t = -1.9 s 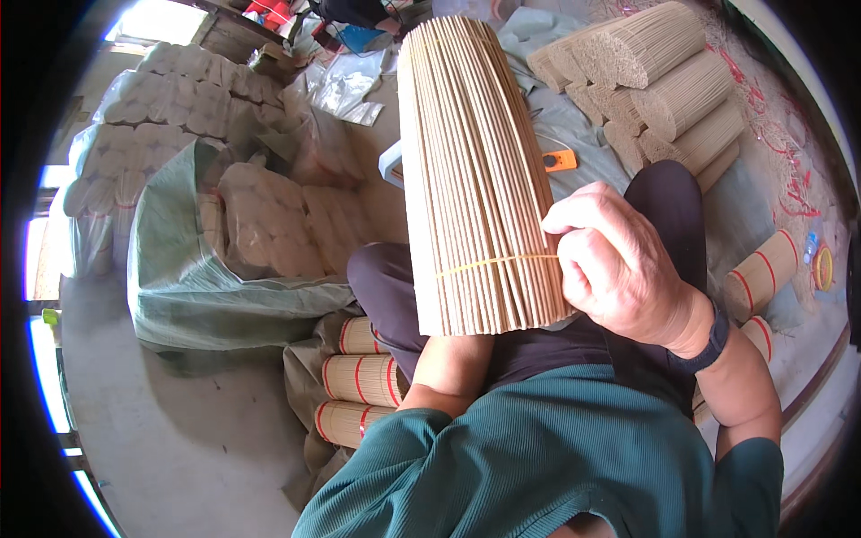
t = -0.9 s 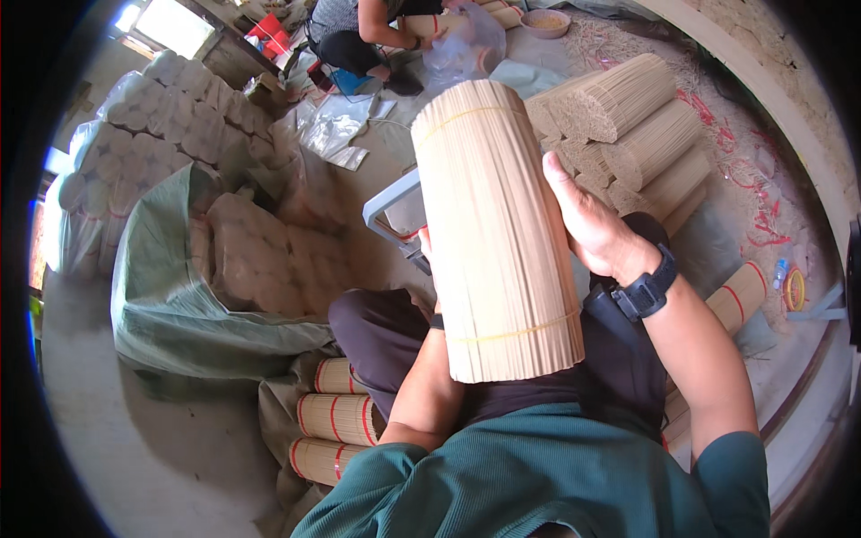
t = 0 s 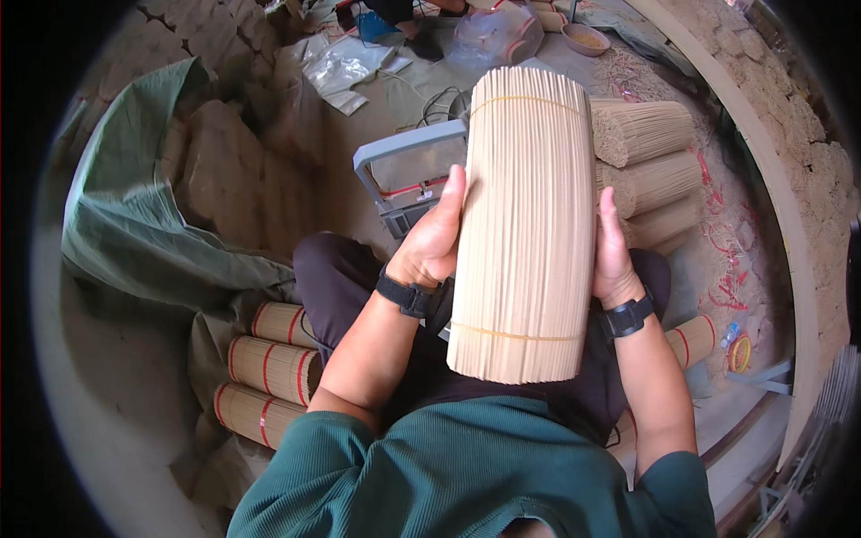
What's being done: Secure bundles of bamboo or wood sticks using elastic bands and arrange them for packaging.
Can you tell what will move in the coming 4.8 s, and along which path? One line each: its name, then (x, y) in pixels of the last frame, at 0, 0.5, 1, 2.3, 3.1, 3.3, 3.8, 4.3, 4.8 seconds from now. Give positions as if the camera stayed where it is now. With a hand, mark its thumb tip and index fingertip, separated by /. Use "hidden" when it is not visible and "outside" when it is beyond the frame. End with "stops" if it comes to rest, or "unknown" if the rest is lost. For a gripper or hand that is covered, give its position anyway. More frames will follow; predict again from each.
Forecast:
bundle of bamboo sticks: (525, 226) (499, 229) (471, 230) (434, 234) (441, 237) (443, 233) (441, 228) stops
left hand: (459, 173)/(513, 188) (447, 174)/(488, 189) (442, 198)/(463, 206) (405, 213)/(424, 226) (413, 212)/(431, 222) (415, 211)/(433, 221) (428, 233)/(444, 239) stops
right hand: (610, 190)/(551, 190) (576, 185)/(527, 189) (514, 202)/(486, 199) (455, 201)/(447, 206) (462, 207)/(448, 226) (466, 216)/(453, 232) (460, 220)/(460, 230) stops

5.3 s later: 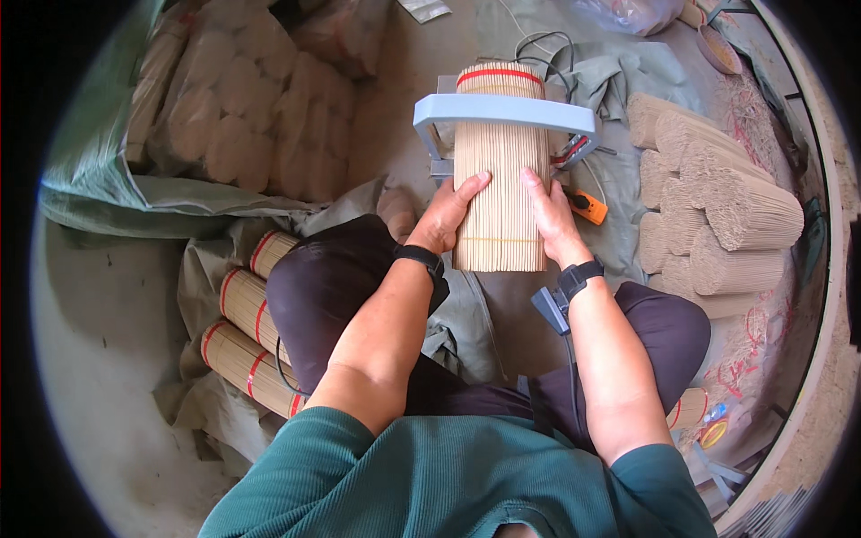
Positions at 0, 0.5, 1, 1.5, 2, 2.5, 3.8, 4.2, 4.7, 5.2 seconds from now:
bundle of bamboo sticks: (500, 164) (500, 154) (503, 149) (505, 147) (505, 145) (504, 149) (520, 246) (590, 294) (675, 349) (789, 343)
right hand: (527, 172)/(531, 176) (522, 161)/(533, 163) (524, 154)/(533, 160) (532, 158)/(539, 167) (522, 208)/(551, 198) (526, 187)/(543, 177) (548, 281)/(522, 275) (590, 379)/(602, 321) (754, 366)/(701, 287) (797, 467)/(821, 330)

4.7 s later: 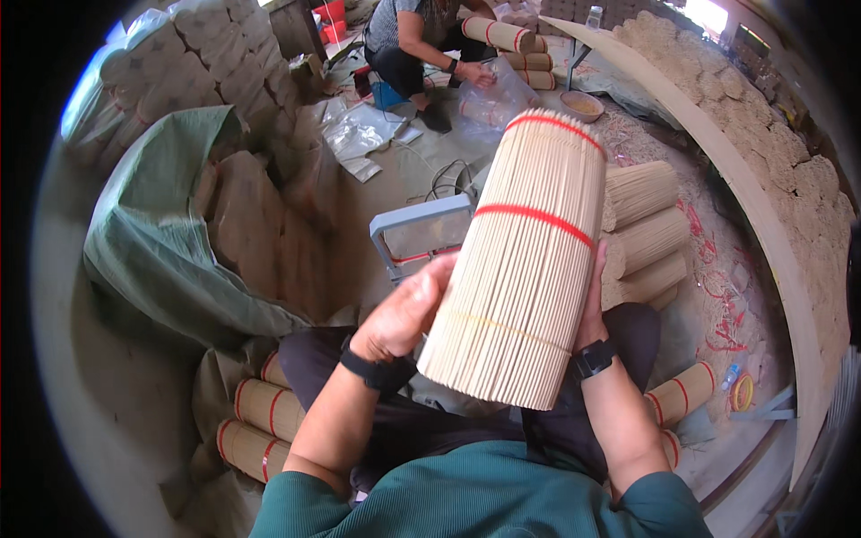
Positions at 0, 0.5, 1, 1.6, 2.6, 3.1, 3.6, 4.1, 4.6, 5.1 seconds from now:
bundle of bamboo sticks: (525, 253) (507, 175) (394, 197) (419, 271) (443, 307) (440, 297) (443, 300) stops
left hand: (435, 274)/(474, 259) (496, 326)/(510, 244) (322, 245)/(377, 172) (344, 251)/(396, 240) (426, 272)/(434, 282) (419, 263)/(429, 276) (424, 266)/(432, 279) stops
right hand: (608, 238)/(546, 234) (627, 203)/(538, 159) (488, 302)/(463, 208) (493, 219)/(455, 233) (459, 281)/(454, 283) (451, 271)/(455, 276) stops

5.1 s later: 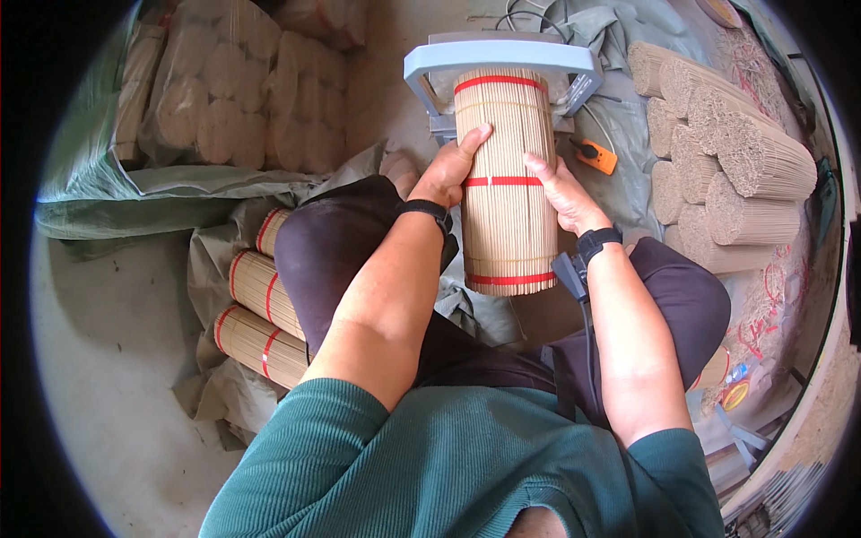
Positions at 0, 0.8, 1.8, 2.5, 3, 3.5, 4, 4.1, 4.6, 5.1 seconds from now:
bundle of bamboo sticks: (506, 180) (516, 205) (519, 388) (508, 467) (488, 438) (486, 407) (481, 347) (460, 335) (465, 316) (556, 344)
left hand: (489, 126)/(497, 139) (495, 142)/(507, 155) (508, 251)/(635, 247) (567, 365)/(665, 305) (521, 313)/(645, 267) (497, 252)/(633, 253) (513, 233)/(620, 219) (494, 205)/(612, 219) (536, 204)/(633, 211) (471, 225)/(552, 190)

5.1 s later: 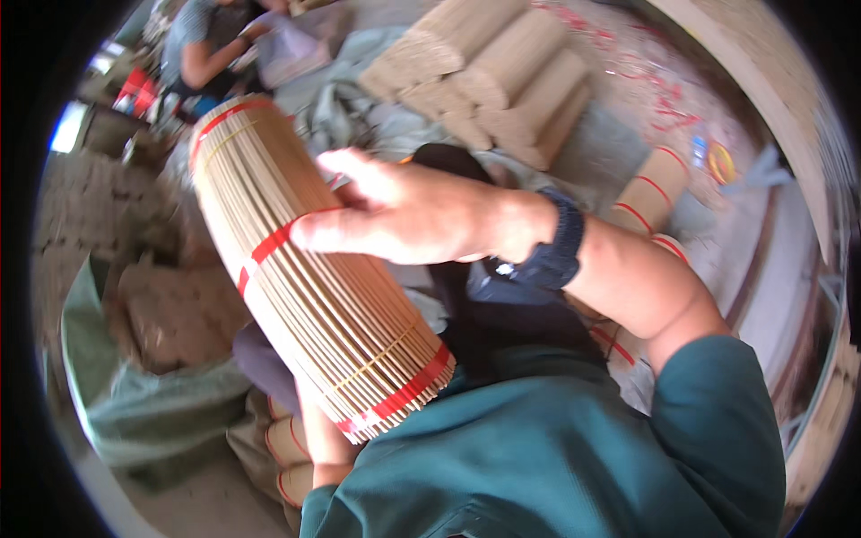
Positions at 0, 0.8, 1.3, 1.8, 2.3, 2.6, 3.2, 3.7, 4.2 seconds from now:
bundle of bamboo sticks: (312, 262) (583, 148) (623, 148) (606, 146) (618, 168) stops
bundle of bamboo sticks: (464, 24) (464, 24) (464, 24) (464, 24) (464, 24) (464, 24) (473, 18) (519, 10) (557, 41)
left hand: (232, 252)/(278, 214) (381, 57)/(413, 74) (366, 109)/(383, 121) (399, 122)/(405, 135) (411, 74)/(410, 82) (431, 19)/(417, 18) (461, 5)/(451, 25) outside (547, 24)/(530, 30)
right hand: (307, 234)/(316, 176) (663, 132)/(596, 128) (656, 150)/(640, 147) (624, 140)/(629, 147) (635, 160)/(653, 163) (611, 154)/(613, 145) (567, 123)/(564, 122) (570, 75)/(562, 80) (585, 47)/(558, 54)

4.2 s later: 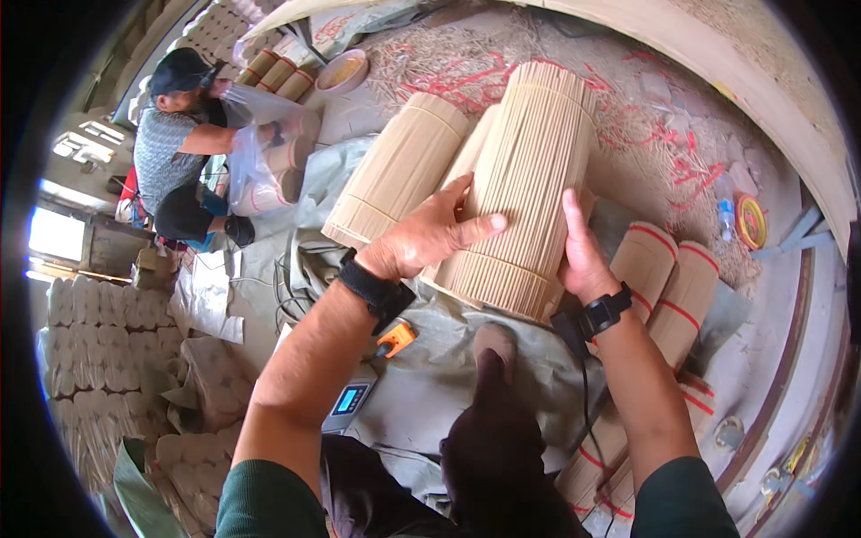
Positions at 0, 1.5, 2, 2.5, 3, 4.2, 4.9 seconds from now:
bundle of bamboo sticks: (525, 191) (296, 517) (317, 489) (306, 508) (309, 507) (314, 512) (331, 474)
left hand: (497, 208)/(482, 183) (253, 513)/(256, 486) (261, 508)/(273, 480) (264, 509)/(271, 490) (262, 511)/(273, 484) (266, 507)/(275, 475) (276, 501)/(293, 488)
right hand: (569, 190)/(532, 194) outside/(214, 513) unknown

